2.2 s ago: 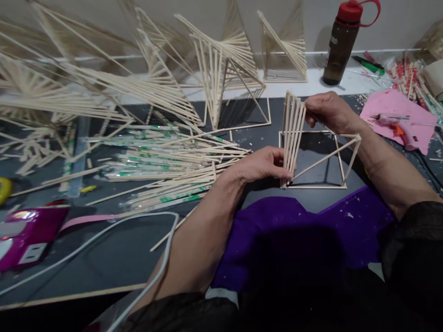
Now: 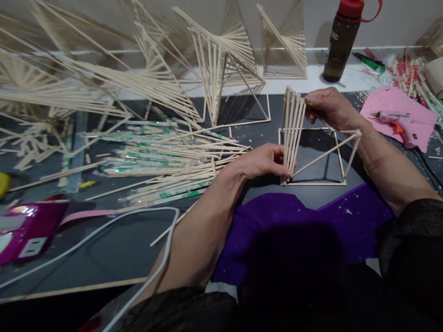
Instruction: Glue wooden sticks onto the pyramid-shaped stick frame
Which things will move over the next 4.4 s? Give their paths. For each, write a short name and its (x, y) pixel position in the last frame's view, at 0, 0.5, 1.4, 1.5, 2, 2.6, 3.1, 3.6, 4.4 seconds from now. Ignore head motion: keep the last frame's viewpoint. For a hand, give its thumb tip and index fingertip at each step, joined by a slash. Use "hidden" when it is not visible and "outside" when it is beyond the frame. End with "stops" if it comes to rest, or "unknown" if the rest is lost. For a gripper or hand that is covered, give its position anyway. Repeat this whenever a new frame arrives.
pyramid-shaped wooden stick frame: (314, 146) (314, 146) (314, 145) (313, 146) (314, 145) (311, 136) (312, 137) (315, 138) (316, 141)
left hand: (294, 178)/(290, 168) (294, 178)/(290, 169) (294, 177)/(289, 169) (294, 177)/(289, 169) (295, 178)/(291, 170) (299, 166)/(300, 156) (300, 161)/(300, 153) (308, 167)/(311, 158) (311, 168)/(309, 157)
right hand: (298, 96)/(309, 115) (300, 98)/(310, 117) (304, 86)/(305, 112) (301, 93)/(306, 114) (300, 98)/(310, 118) (391, 13)/(381, 17) (319, 177)/(325, 187) (306, 175)/(315, 181) (308, 171)/(309, 179)

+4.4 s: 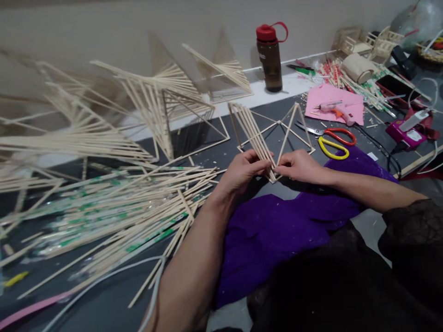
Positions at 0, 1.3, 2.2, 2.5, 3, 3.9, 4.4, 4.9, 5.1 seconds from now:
pyramid-shaped wooden stick frame: (272, 141) (272, 142) (272, 144) (271, 146) (273, 145) (264, 135) stops
pink hot glue gun: (334, 109) (334, 109) (334, 109) (336, 112) (330, 117) (310, 135) (307, 158) stops
left hand: (276, 164)/(272, 157) (276, 161)/(269, 157) (271, 160)/(267, 161) (273, 162)/(269, 162) (275, 162)/(271, 161) (269, 157)/(268, 155) stops
right hand: (275, 169)/(279, 175) (332, 144)/(337, 151) (339, 121)/(347, 126) (340, 117)/(352, 119) unknown

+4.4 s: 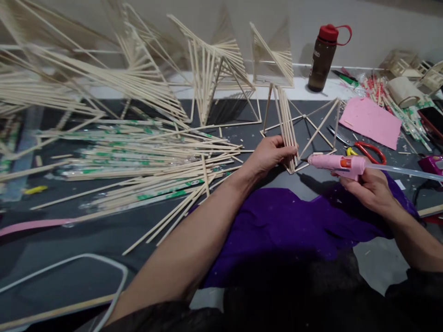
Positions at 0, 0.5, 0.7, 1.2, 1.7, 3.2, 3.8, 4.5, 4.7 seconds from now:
pink hot glue gun: (341, 164) (338, 164) (336, 162) (335, 162) (335, 163) (342, 158) (344, 157) (377, 114) (373, 118)
right hand: (342, 179)/(335, 176) (339, 177)/(333, 176) (338, 176)/(331, 176) (337, 177)/(336, 181) (336, 178)/(336, 180) (340, 174)/(344, 180) (342, 172)/(339, 177) (376, 116)/(374, 122) (372, 120)/(378, 127)

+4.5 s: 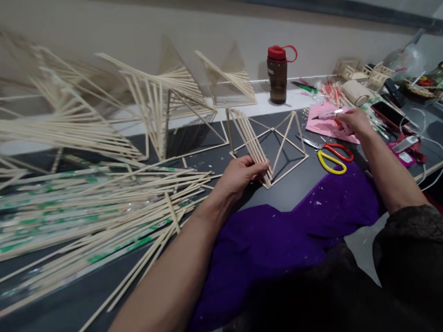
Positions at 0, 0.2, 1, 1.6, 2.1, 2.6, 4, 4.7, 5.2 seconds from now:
pink hot glue gun: (336, 115) (334, 119) (332, 125) stops
scissors with red and yellow handles: (330, 154) (330, 154) (326, 154) (328, 147) hidden hidden (335, 147) stops
right hand: (336, 117)/(337, 122) (335, 121)/(342, 125) (327, 154)/(329, 152) (338, 154)/(339, 155) unknown

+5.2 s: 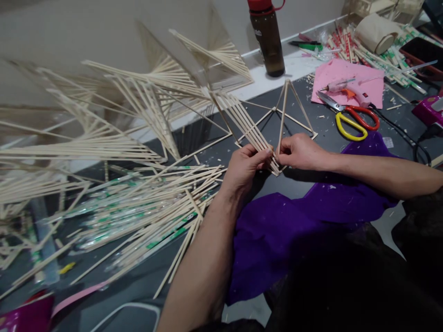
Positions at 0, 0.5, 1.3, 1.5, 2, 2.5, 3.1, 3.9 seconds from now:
pyramid-shaped wooden stick frame: (266, 125) (264, 126) (267, 127) (262, 131) (274, 144) (271, 148) (267, 146) (271, 146)
left hand: (277, 153)/(272, 151) (276, 152)/(271, 151) (269, 146)/(265, 142) (260, 146)/(258, 141) (257, 154)/(261, 150) (257, 153)/(256, 148) (260, 148)/(255, 147) (251, 140)/(252, 143)
right hand: (277, 157)/(281, 162) (278, 159)/(280, 159) (277, 160)/(281, 163) (288, 165)/(290, 167) (311, 93)/(321, 110) (253, 90)/(254, 104) (243, 103)/(257, 116) (261, 117)/(262, 114)

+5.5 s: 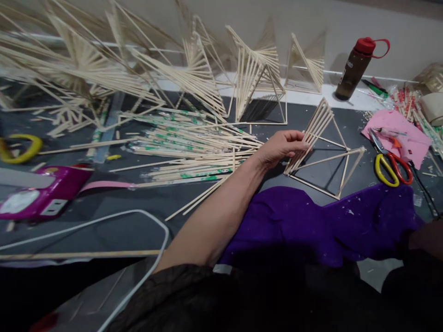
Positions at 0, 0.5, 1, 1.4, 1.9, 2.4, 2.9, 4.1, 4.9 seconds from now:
left hand: (310, 147)/(309, 145) (310, 160)/(312, 152) (309, 163)/(313, 155) (309, 162)/(313, 155) (296, 173)/(303, 161) (298, 175)/(305, 163) (299, 174)/(303, 163) (298, 145)/(302, 128) (325, 326)/(320, 327)

